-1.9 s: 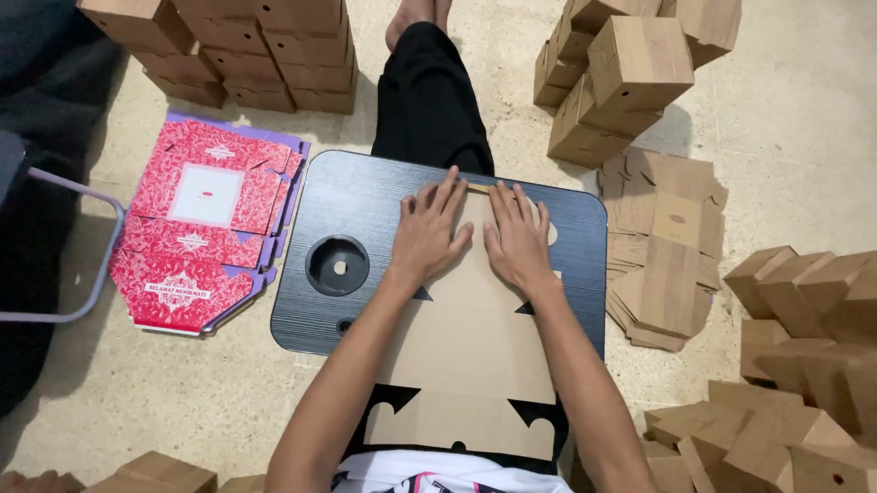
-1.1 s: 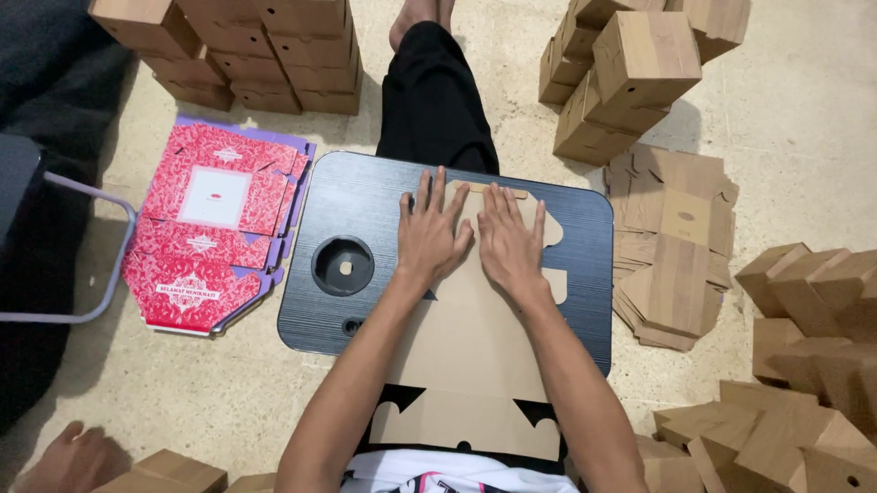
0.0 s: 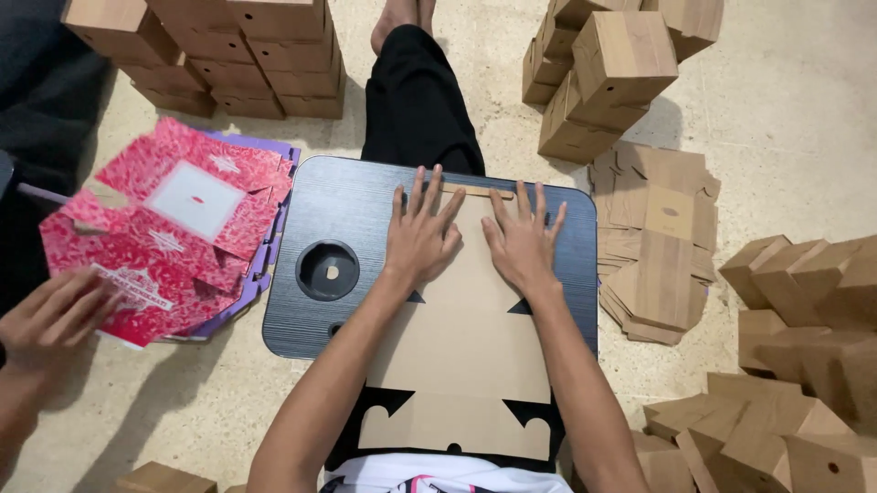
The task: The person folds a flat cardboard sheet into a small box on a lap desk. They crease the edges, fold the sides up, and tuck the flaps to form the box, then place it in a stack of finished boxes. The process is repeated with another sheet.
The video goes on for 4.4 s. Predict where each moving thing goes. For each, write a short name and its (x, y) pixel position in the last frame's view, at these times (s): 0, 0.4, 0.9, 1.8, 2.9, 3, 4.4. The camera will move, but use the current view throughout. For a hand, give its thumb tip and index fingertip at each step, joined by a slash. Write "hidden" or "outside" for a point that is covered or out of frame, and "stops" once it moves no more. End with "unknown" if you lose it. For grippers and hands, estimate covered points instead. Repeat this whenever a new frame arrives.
left hand: (455, 228)/(463, 191) (460, 237)/(480, 207) (474, 239)/(476, 198) (474, 232)/(489, 216) (475, 233)/(483, 204) (470, 229)/(471, 184) (448, 234)/(444, 211)
right hand: (484, 220)/(491, 193) (526, 218)/(540, 197) (544, 223)/(544, 218) (488, 251)/(496, 226) (471, 262)/(503, 225) (473, 264)/(506, 226) (462, 261)/(474, 221)

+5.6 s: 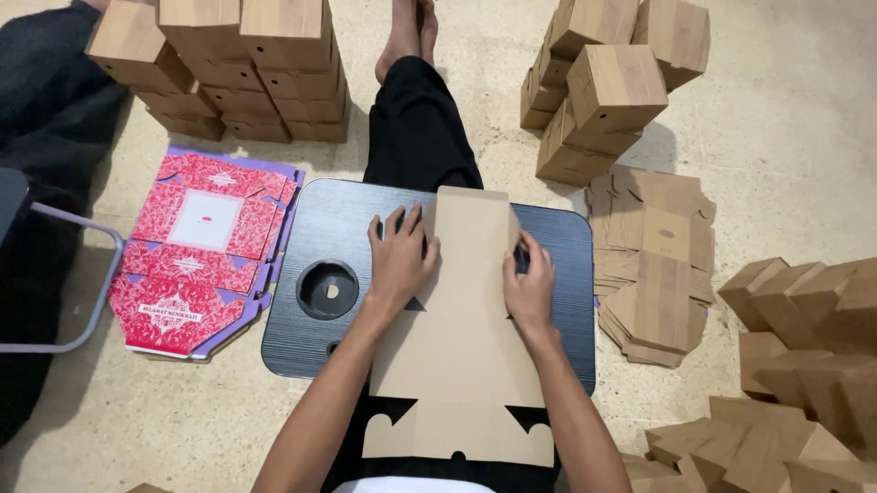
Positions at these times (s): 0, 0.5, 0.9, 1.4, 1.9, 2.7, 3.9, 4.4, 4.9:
brown die-cut cardboard box sheet: (466, 318) (462, 299) (461, 306) (457, 307) (458, 307) (462, 309) (461, 306) (461, 303) (460, 294)
left hand: (437, 240)/(426, 221) (423, 246)/(428, 237) (398, 266)/(429, 266) (450, 304)/(446, 260) (452, 314)/(449, 260) (469, 308)/(457, 268) (473, 336)/(475, 267) (477, 305)/(471, 260) (452, 247)/(474, 207)
right hand: (509, 258)/(522, 235) (527, 258)/(532, 253) (540, 275)/(516, 280) (507, 280)/(505, 268) (451, 294)/(458, 261) (486, 288)/(492, 254) (518, 277)/(507, 254) (576, 286)/(555, 254) (565, 279)/(549, 254)

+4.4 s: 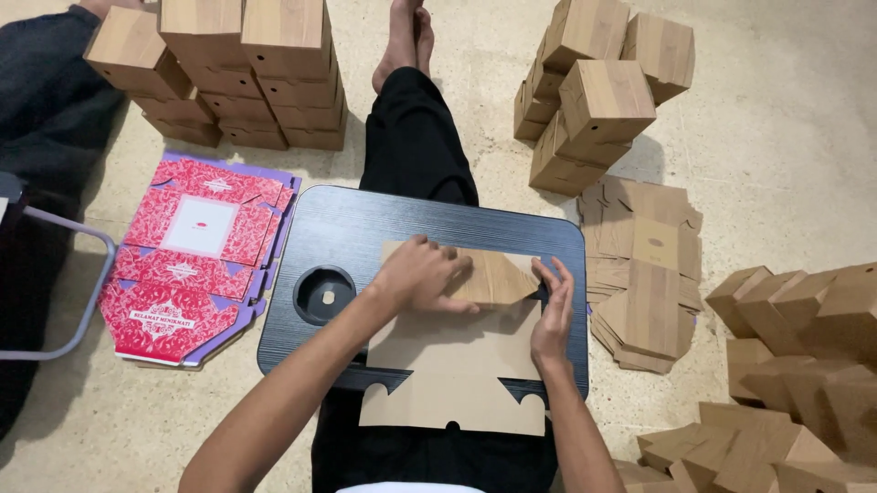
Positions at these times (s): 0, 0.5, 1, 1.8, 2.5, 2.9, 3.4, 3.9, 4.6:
left hand: (475, 309)/(468, 265) (449, 252)/(472, 213) (470, 297)/(468, 252) (470, 297)/(475, 250) (469, 294)/(481, 268) (469, 295)/(479, 267) (425, 255)/(412, 213) (414, 251)/(425, 215) (446, 302)/(441, 270)
right hand: (571, 289)/(551, 259) (561, 283)/(544, 259) (574, 279)/(556, 262) (523, 283)/(504, 265) (482, 275)/(488, 252) (476, 294)/(486, 269) (463, 314)/(486, 278) (464, 314)/(487, 278) (463, 310)/(470, 275)

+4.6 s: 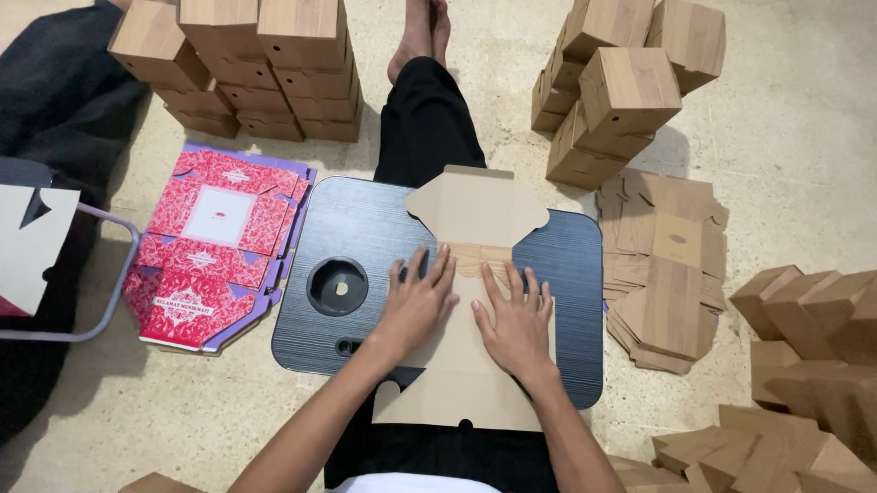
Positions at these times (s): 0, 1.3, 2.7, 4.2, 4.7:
left hand: (457, 295)/(453, 262) (467, 320)/(458, 286) (455, 327)/(440, 280) (447, 313)/(456, 275) (452, 349)/(453, 305)
right hand: (474, 304)/(483, 268) (479, 306)/(486, 280) (464, 355)/(470, 313) (456, 370)/(467, 313) (452, 356)/(468, 306)

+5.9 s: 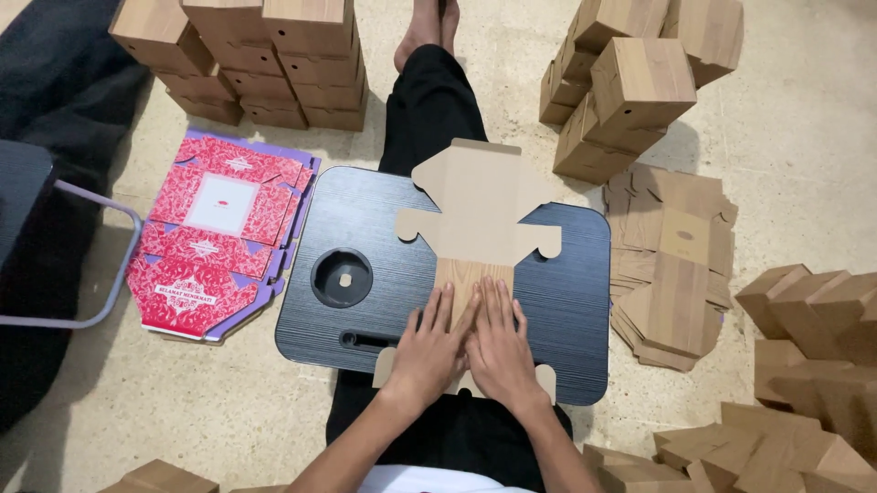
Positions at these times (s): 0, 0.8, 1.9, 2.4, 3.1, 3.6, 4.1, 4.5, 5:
left hand: (470, 362)/(475, 298) (407, 330)/(409, 318) (462, 352)/(440, 313) (440, 325)/(460, 281) (465, 330)/(468, 287) (442, 321)/(423, 272) (533, 369)/(523, 315) (487, 342)/(488, 298) (460, 333)/(458, 286)
right hand: (470, 334)/(474, 289) (549, 345)/(524, 317) (494, 354)/(488, 326) (493, 327)/(494, 282) (486, 331)/(483, 292) (523, 322)/(522, 286) (522, 322)/(523, 285) (524, 322)/(526, 285) (539, 320)/(567, 292)

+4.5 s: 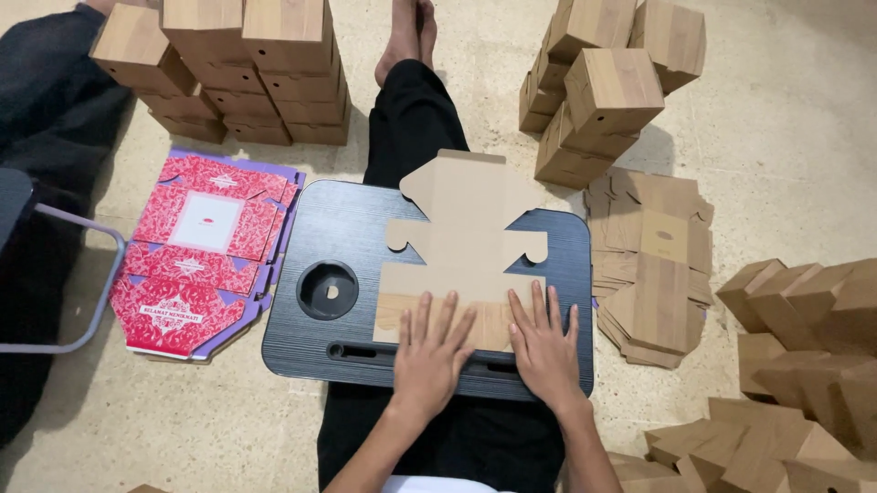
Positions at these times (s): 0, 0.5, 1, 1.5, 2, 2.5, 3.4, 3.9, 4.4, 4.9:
brown die-cut cardboard box sheet: (466, 273) (466, 273) (466, 274) (479, 280) (491, 297) (500, 305) (493, 295) stops
left hand: (475, 349)/(474, 305) (448, 341)/(444, 294) (457, 341)/(500, 315) (425, 354)/(415, 350) (369, 310)/(400, 306) (387, 341)/(389, 336) (396, 327)/(378, 280) (384, 326)/(371, 269) (410, 330)/(388, 268) (417, 327)/(393, 270)
right hand: (511, 327)/(511, 291) (525, 325)/(551, 296) (529, 345)/(537, 332) (429, 417)/(424, 412) (493, 359)/(506, 308) (506, 346)/(511, 316) (410, 362)/(395, 323) (412, 358)/(403, 337) (418, 340)/(410, 336) (420, 341)/(416, 339)

